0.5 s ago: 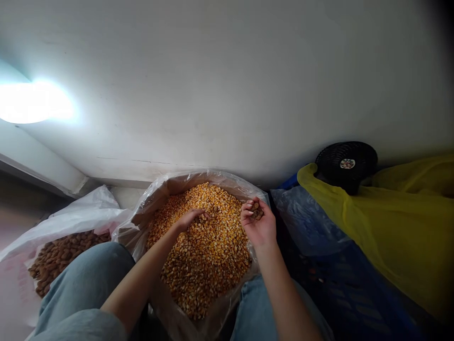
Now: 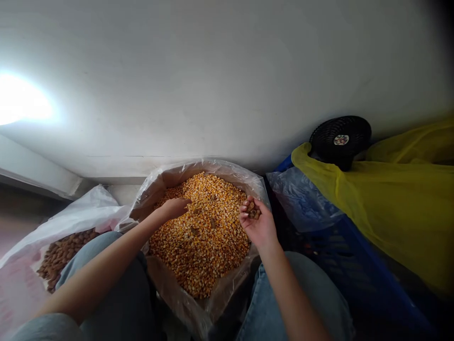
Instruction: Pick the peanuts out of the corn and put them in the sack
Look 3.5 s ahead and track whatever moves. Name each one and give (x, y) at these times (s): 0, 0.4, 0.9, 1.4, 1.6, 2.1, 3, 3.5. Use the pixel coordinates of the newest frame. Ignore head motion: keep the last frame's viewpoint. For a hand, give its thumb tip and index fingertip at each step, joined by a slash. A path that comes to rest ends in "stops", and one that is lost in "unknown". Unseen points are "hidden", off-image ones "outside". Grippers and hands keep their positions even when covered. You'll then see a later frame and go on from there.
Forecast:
handful of peanuts: (251, 208) (266, 226) (261, 227) (259, 231) (259, 232) (261, 218) (261, 233) (263, 231)
left hand: (188, 209)/(193, 204) (182, 191)/(183, 184) unknown
right hand: (252, 201)/(251, 199) (264, 214)/(262, 212) (260, 215)/(256, 213) (260, 218)/(255, 216) (260, 219)/(254, 217) (261, 207)/(257, 205) (260, 220)/(252, 220) (261, 216)/(254, 217)

